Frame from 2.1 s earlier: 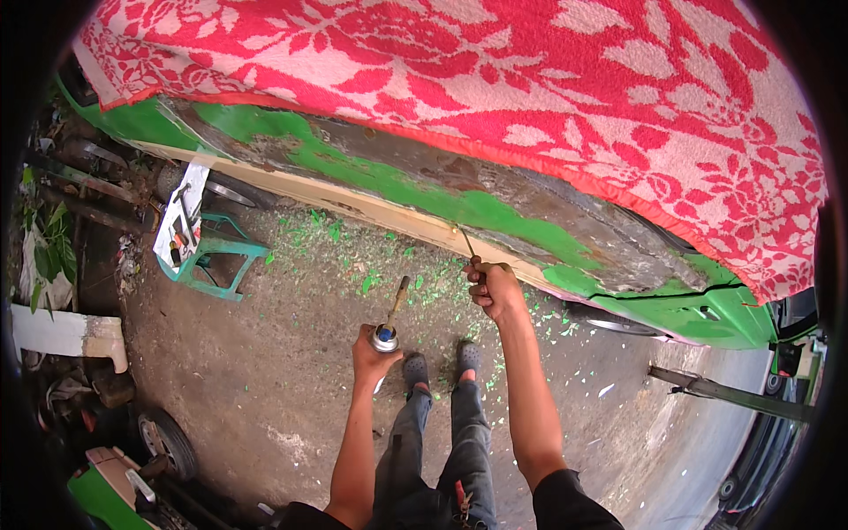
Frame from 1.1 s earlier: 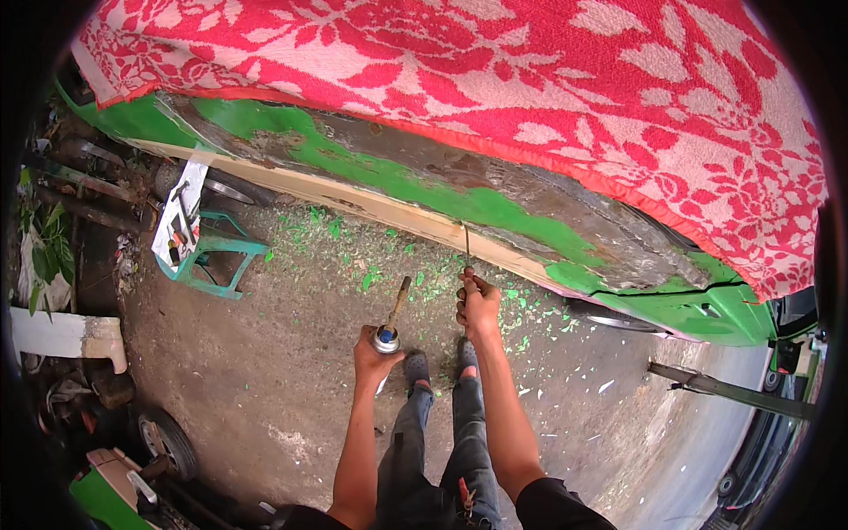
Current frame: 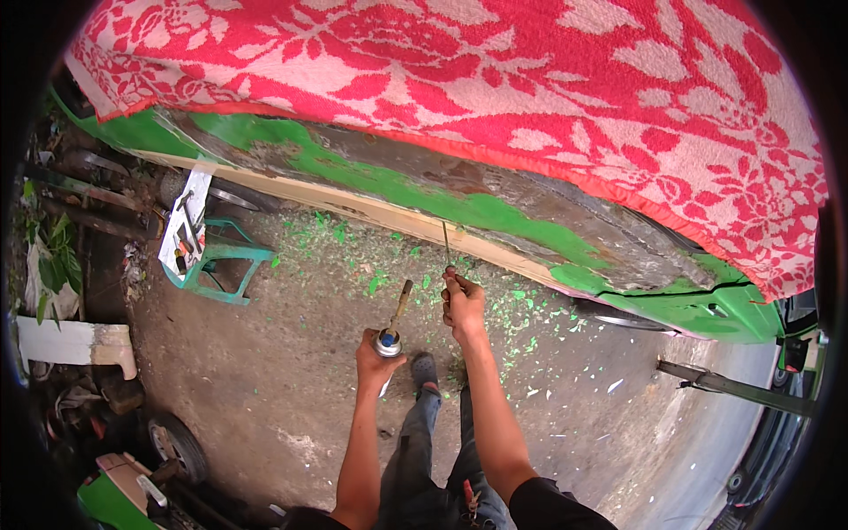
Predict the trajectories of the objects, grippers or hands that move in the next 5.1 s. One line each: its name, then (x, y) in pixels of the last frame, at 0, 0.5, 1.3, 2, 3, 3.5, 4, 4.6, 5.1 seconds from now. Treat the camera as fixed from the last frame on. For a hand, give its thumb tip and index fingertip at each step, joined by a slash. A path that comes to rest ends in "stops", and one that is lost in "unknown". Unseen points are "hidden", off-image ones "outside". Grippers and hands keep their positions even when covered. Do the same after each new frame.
gas torch with canister: (388, 341) (388, 340) (391, 340) (397, 340) (403, 339) (401, 342) (399, 343) (404, 345) (406, 345)
thin scraper with brown handle: (449, 261) (464, 264) (465, 263) (496, 275) (476, 262) stops
left hand: (407, 355)/(387, 339) (407, 355)/(386, 338) (408, 355)/(388, 337) (414, 357)/(394, 338) (418, 355)/(398, 336) (417, 356)/(397, 338) (416, 358)/(395, 340) (418, 359)/(398, 341) (424, 361)/(402, 342)
right hand: (453, 279)/(447, 278) (466, 278)/(459, 278) (466, 277)/(460, 273) (493, 289)/(488, 284) (479, 279)/(473, 277) stops

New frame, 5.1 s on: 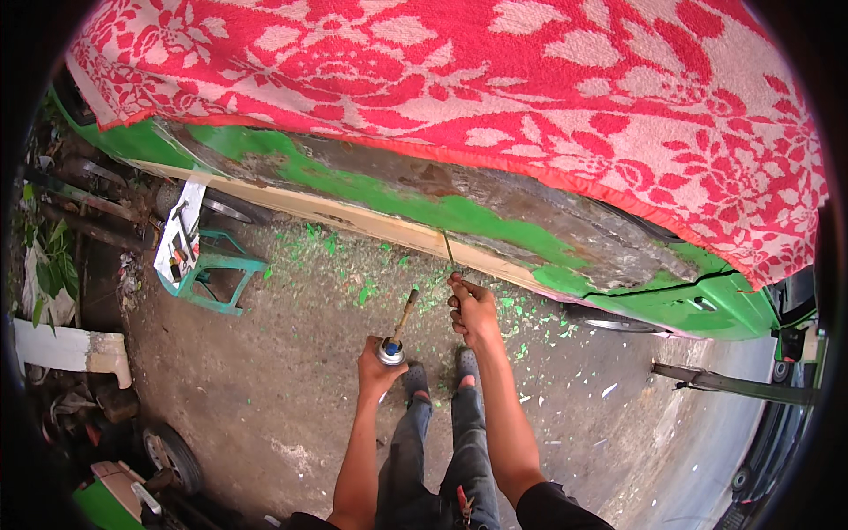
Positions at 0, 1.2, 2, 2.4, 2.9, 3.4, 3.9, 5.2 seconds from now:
gas torch with canister: (391, 348) (388, 345) (390, 345) (389, 347) (389, 354) (406, 350) (435, 328) (439, 323)
thin scraper with brown handle: (453, 268) (449, 266) (462, 263) (466, 267) (473, 288) (495, 295) (500, 287) (503, 283)
left hand: (408, 364)/(387, 346) (405, 361)/(385, 342) (404, 361)/(384, 342) (403, 362)/(384, 344) (404, 368)/(386, 349) (421, 365)/(402, 342) (447, 344)/(429, 322) (453, 339)/(436, 318)
right hand: (455, 283)/(449, 282) (451, 279)/(448, 277) (473, 287)/(470, 271) (478, 289)/(473, 271) (483, 307)/(482, 297) (497, 321)/(500, 314) (504, 302)/(507, 303) (509, 296)/(511, 298)

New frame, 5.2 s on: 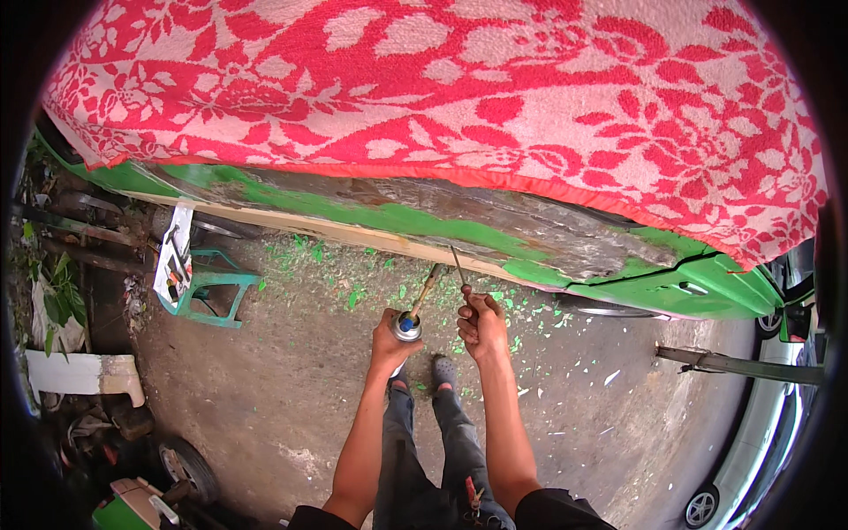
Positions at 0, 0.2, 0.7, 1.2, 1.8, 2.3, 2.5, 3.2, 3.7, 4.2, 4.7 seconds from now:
gas torch with canister: (408, 325) (406, 324) (407, 323) (408, 323) (402, 324) (402, 324) (408, 325) (380, 352) (393, 352) (362, 368) (368, 370)
thin scraper with brown handle: (464, 282) (465, 282) (459, 283) (455, 281) (450, 278) (466, 285) (472, 285) (465, 275) (477, 282) (429, 271) (461, 280)
left hand: (422, 340)/(405, 320) (422, 338)/(402, 319) (421, 338)/(403, 319) (421, 337)/(402, 318) (415, 339)/(396, 319) (417, 340)/(398, 319) (422, 340)/(403, 319) (396, 366)/(378, 346) (408, 364)/(389, 346) (378, 381)/(359, 365) (383, 382)/(363, 365)
right hand: (471, 295)/(473, 296) (475, 297)/(476, 299) (468, 295)/(469, 295) (464, 293)/(463, 293) (460, 293)/(458, 291) (476, 300)/(475, 298) (481, 301)/(482, 299) (478, 286)/(471, 282) (478, 289)/(480, 285) (430, 284)/(434, 284) (449, 286)/(454, 287)

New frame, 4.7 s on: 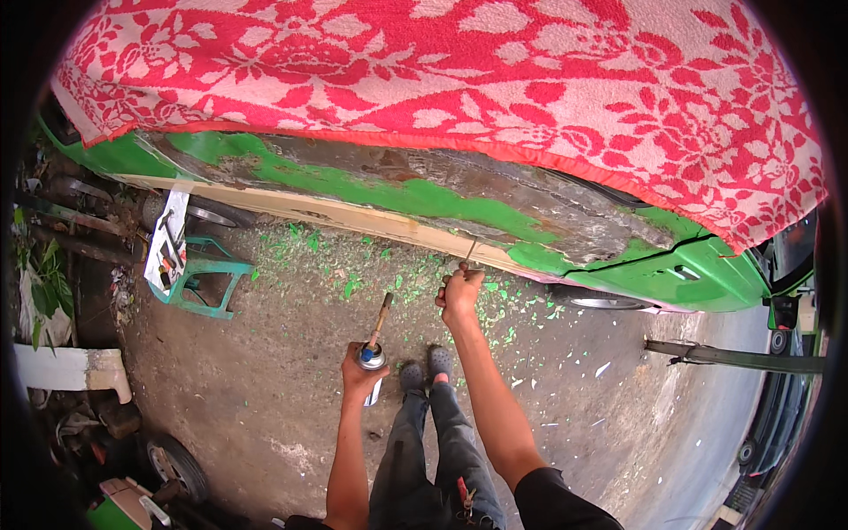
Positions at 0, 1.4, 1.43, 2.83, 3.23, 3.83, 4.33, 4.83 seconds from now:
gas torch with canister: (371, 355) (383, 344) (384, 341) (395, 324) stops
left hand: (386, 367)/(366, 350) (399, 359)/(378, 339) (400, 357)/(379, 337) (411, 337)/(390, 318) stops
right hand: (454, 268)/(458, 269) (470, 279)/(474, 279) (469, 276)/(473, 275) (472, 266)/(470, 264) (466, 267)/(467, 266) (465, 269)/(468, 268) (464, 266)/(466, 266) (458, 264)/(461, 265)

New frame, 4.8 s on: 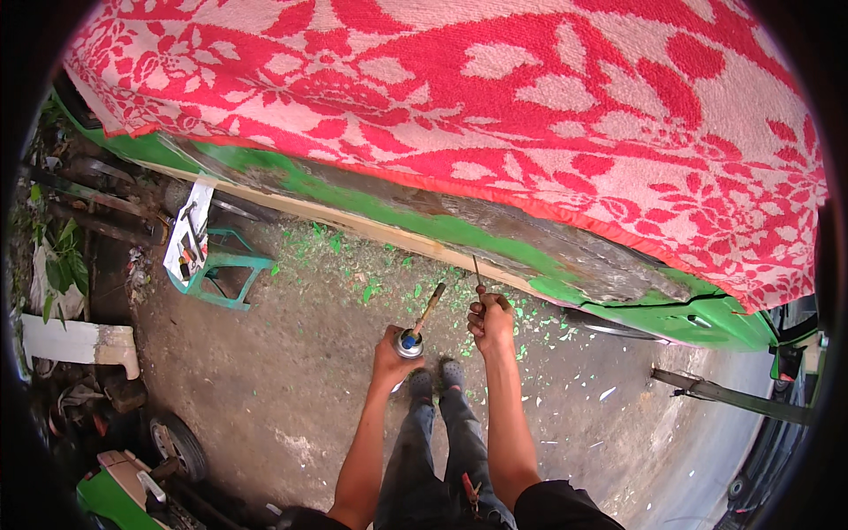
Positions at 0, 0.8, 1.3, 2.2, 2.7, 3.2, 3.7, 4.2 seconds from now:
thin scraper with brown handle: (480, 285) (474, 281) (467, 278) (456, 275) (451, 273) (456, 274) (454, 274) (448, 274)
right hand: (483, 292)/(485, 293) (476, 292)/(478, 290) (472, 290)/(474, 288) (460, 285)/(463, 284) (459, 285)/(459, 283) (462, 288)/(463, 286) (458, 289)/(459, 284) (451, 287)/(453, 283)

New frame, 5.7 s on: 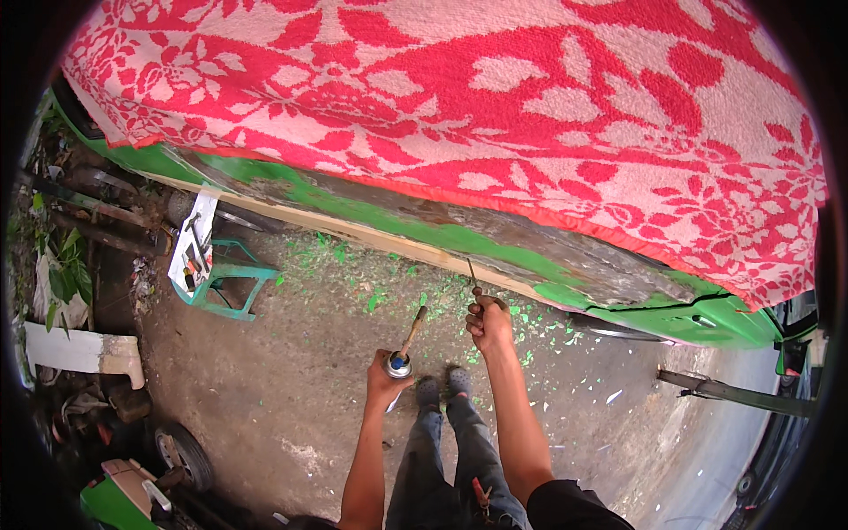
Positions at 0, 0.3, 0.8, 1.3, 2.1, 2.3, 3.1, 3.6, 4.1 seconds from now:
gas torch with canister: (398, 363) (392, 373) (420, 371) (449, 343) stops
thin scraper with brown handle: (476, 288) (459, 275) (529, 321) (510, 303) (501, 301) stops
left hand: (414, 376)/(396, 358) (407, 388)/(389, 369) (435, 386)/(418, 367) (462, 358)/(444, 337) stops
right hand: (478, 296)/(480, 295) (460, 281)/(461, 279) (532, 332)/(533, 331) (515, 317)/(514, 311) (503, 312)/(507, 311) stops

